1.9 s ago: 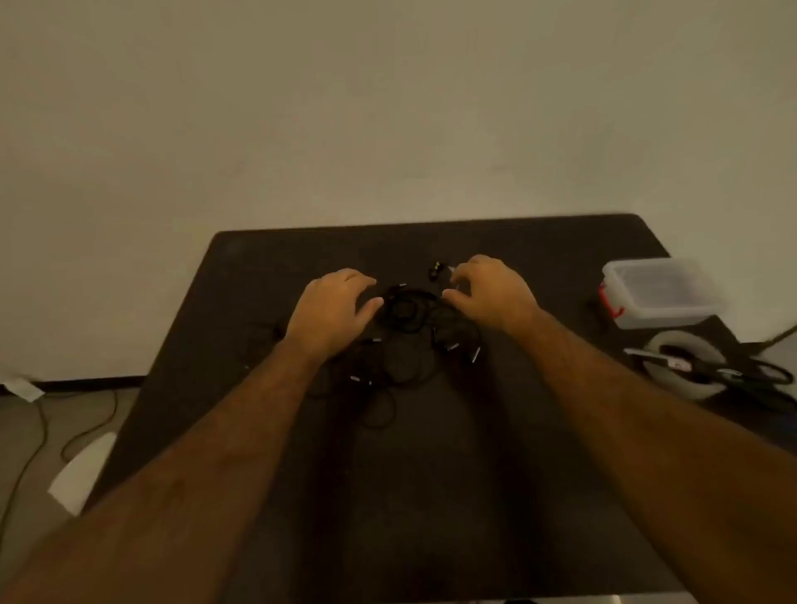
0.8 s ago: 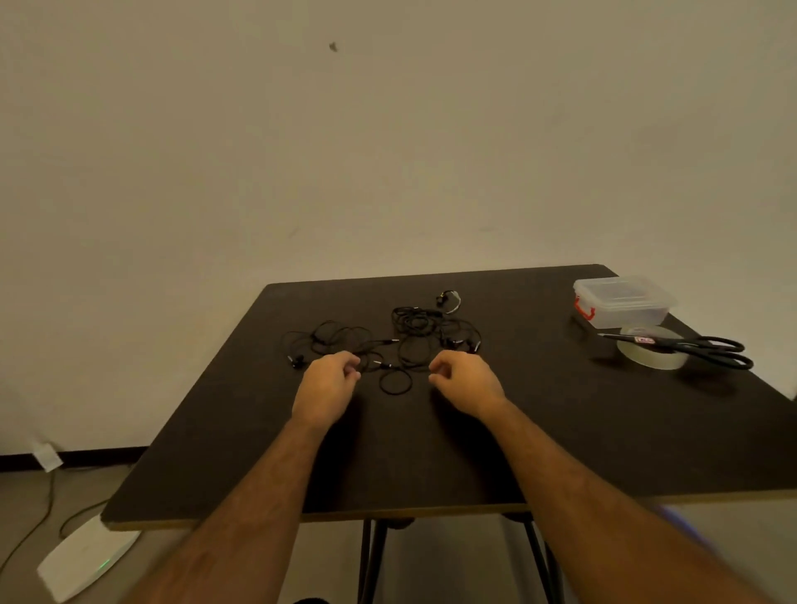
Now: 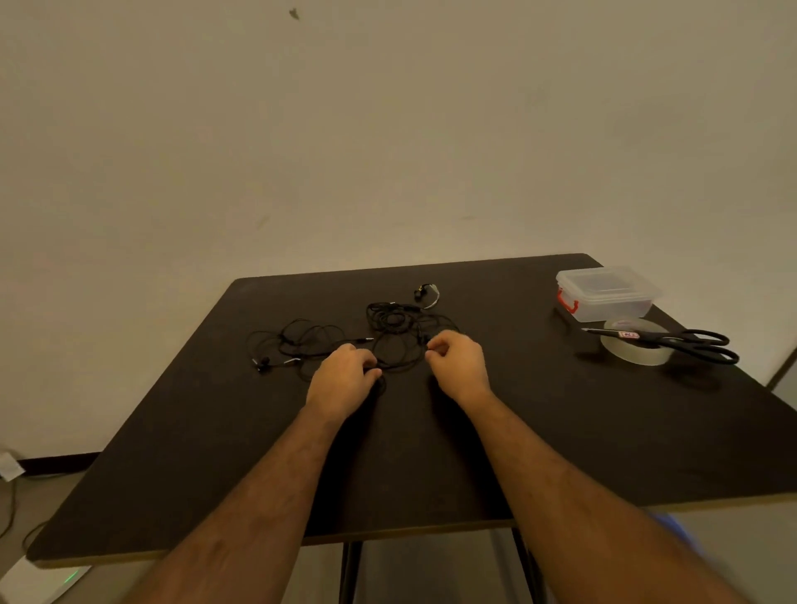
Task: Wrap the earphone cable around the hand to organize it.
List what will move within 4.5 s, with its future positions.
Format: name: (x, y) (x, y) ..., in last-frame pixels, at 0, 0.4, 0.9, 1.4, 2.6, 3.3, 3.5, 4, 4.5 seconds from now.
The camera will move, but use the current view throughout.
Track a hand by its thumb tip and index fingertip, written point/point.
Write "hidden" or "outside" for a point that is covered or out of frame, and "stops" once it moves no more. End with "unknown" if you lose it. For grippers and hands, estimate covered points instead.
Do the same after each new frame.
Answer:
black wired earphones: (408, 360) (409, 357) (442, 332) (440, 295) (465, 119) (498, 88) (482, 80) (508, 174) (546, 82)
left hand: (379, 365)/(376, 357) (383, 347)/(378, 336) (418, 347)/(408, 318) (424, 317)/(425, 336) (480, 139)/(451, 169) (533, 38)/(500, 97) (508, 22)/(471, 100) (495, 82)/(461, 146) (417, 131)/(394, 193)
right hand: (431, 349)/(428, 345) (421, 347)/(430, 333) (477, 287)/(473, 295) (585, 133)/(566, 134) (528, 97)/(519, 118) (476, 104)/outside (506, 65)/(495, 71) (455, 120)/(443, 86) (630, 14)/(604, 34)

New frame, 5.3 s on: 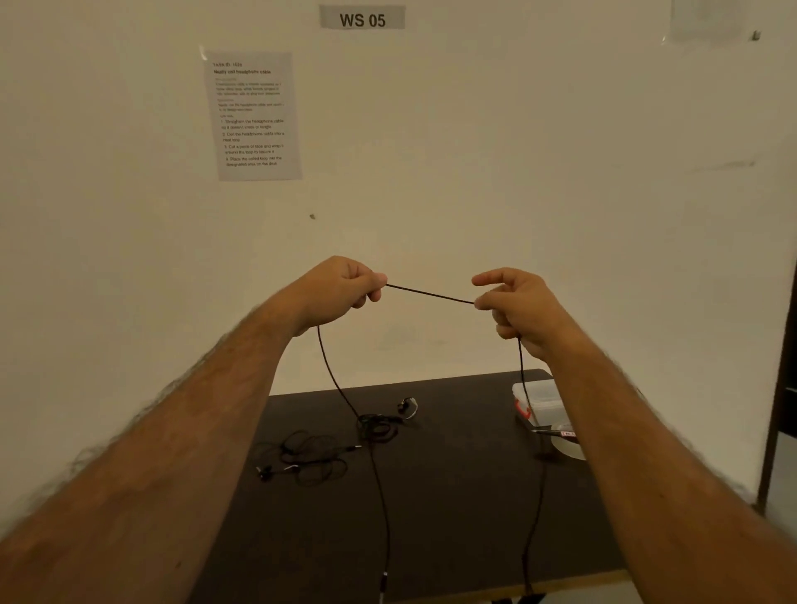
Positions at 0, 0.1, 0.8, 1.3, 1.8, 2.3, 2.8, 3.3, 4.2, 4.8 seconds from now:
black wired earphones: (455, 299) (457, 306) (481, 306) (478, 380) (483, 418) (443, 414) (453, 471) (398, 504) (422, 584) (423, 601)
left hand: (384, 273)/(374, 302) (381, 267)/(373, 298) (389, 296)/(382, 326) (401, 331)/(401, 378) (401, 385)/(402, 428) (405, 371)/(435, 421) (444, 371)/(452, 405) (361, 405)/(399, 431) (384, 527)/outside (420, 510)/(421, 538)
right hand: (482, 304)/(475, 284) (473, 305)/(466, 295) (478, 275)/(474, 275) (419, 339)/(419, 341) (429, 348)/(425, 337) (404, 336)/(402, 342) (414, 346)/(410, 351) (406, 514)/(397, 530) (431, 571)/(415, 566) (410, 571)/(399, 586)

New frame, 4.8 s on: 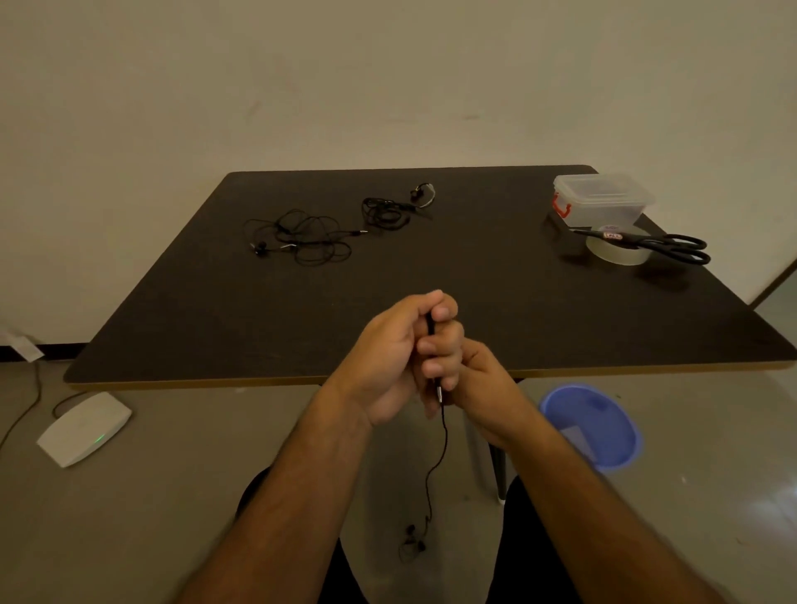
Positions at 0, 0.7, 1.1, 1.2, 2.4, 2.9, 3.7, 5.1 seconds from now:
black wired earphones: (437, 380) (443, 325) (448, 320) (455, 319) (411, 287) (461, 329) (476, 321) (463, 355)
left hand: (443, 294)/(444, 323) (431, 275)/(442, 314) (432, 257)/(459, 334) (444, 262)/(467, 334) (392, 189)/(456, 249) (461, 252)/(504, 342) (451, 239)/(495, 336) (435, 260)/(488, 355)
right hand: (422, 352)/(410, 364) (455, 327)/(443, 329) (453, 285)/(446, 270) (462, 287)/(455, 272) (448, 382)/(437, 373) (475, 290)/(463, 277) (471, 278)/(467, 270) (462, 301)/(451, 305)

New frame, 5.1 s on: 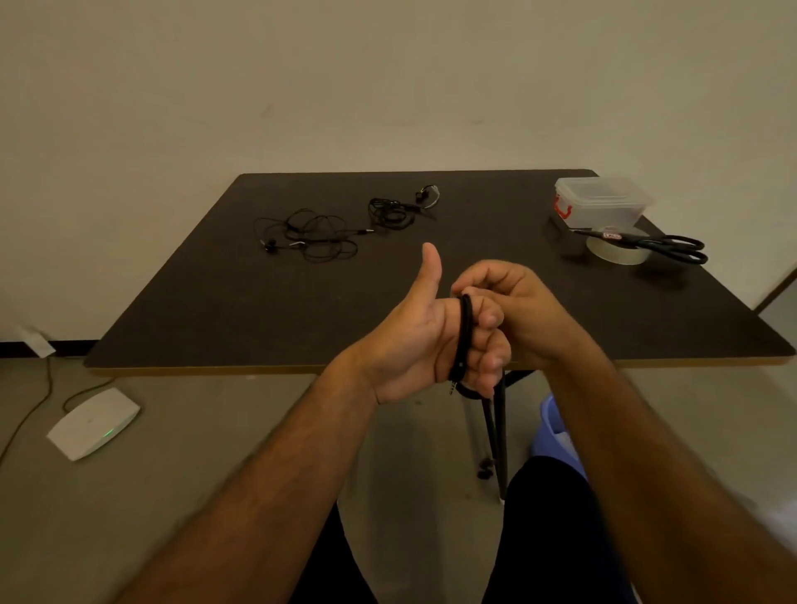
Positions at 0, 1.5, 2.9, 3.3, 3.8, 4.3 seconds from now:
black wired earphones: (463, 339) (473, 334) (440, 328) (433, 324) (434, 331) (427, 345)
left hand: (438, 248)/(487, 338) (459, 270)/(483, 360) (439, 260)/(459, 288) (429, 267)/(460, 298) (429, 296)/(470, 308) (408, 309)/(459, 321)
right hand: (464, 290)/(453, 293) (481, 268)/(472, 264) (465, 333)/(444, 309) (460, 359)/(430, 305) (449, 318)/(444, 316) (440, 324)/(429, 317)

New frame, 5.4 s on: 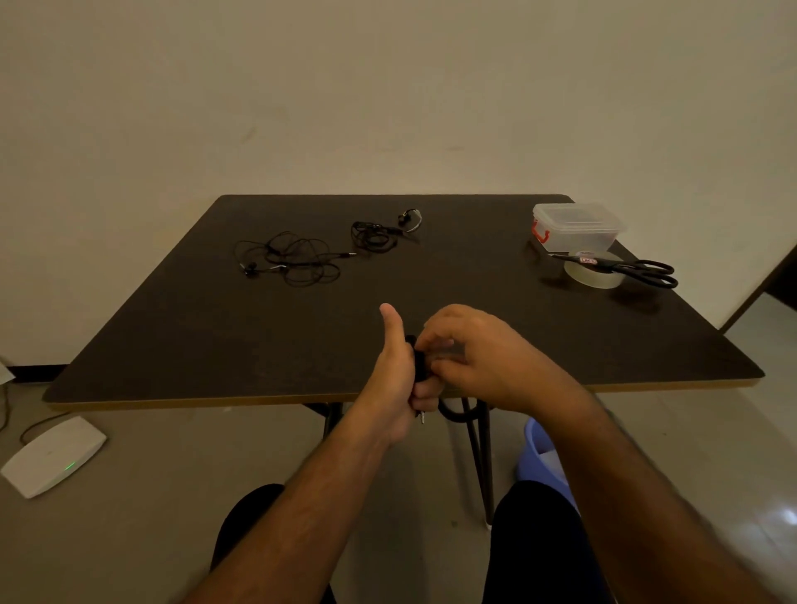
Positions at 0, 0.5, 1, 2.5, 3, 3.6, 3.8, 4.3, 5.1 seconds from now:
black wired earphones: (418, 366) (421, 361) (423, 370) (415, 354) (413, 362) (424, 347) (428, 345) (430, 341) (429, 325)
left hand: (388, 304)/(457, 357) (410, 288)/(458, 367) (431, 302)/(445, 385) (430, 293)/(429, 369) (431, 303)/(413, 372) (425, 287)/(429, 339) (432, 293)/(433, 337) (434, 287)/(431, 331) (424, 271)/(427, 306)
right hand: (428, 360)/(410, 349) (430, 390)/(418, 363) (431, 383)/(415, 339) (432, 339)/(417, 324) (427, 353)/(421, 349) (436, 329)/(417, 316) (440, 326)/(419, 316) (436, 324)/(423, 310) (429, 311)/(425, 300)

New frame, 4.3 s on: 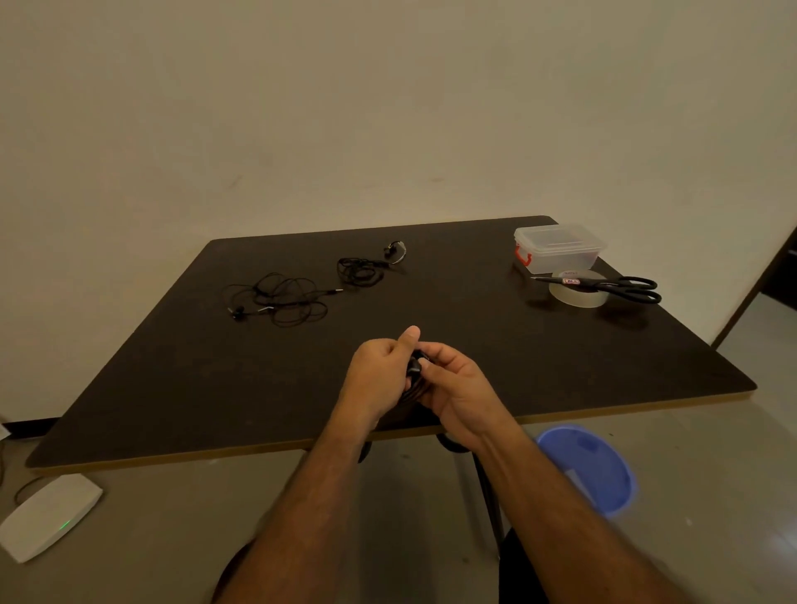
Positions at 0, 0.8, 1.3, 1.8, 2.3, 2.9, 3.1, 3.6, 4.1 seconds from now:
black wired earphones: (413, 379) (413, 361) (414, 359) (412, 359) (426, 354) stops
left hand: (413, 324)/(414, 368) (404, 308)/(409, 342) (400, 316)/(411, 343) (393, 312)/(407, 345) (413, 310)/(426, 345) (421, 340)/(429, 339) (422, 340)/(422, 336) (420, 345)/(419, 338) (418, 330)/(410, 320)
right hand: (418, 361)/(405, 347) (411, 347)/(407, 337) (411, 352)/(408, 340) (414, 347)/(401, 338) (425, 334)/(420, 333) (432, 332)/(428, 331) (432, 332)/(430, 332) (436, 333)/(440, 334) (444, 326)/(446, 328)

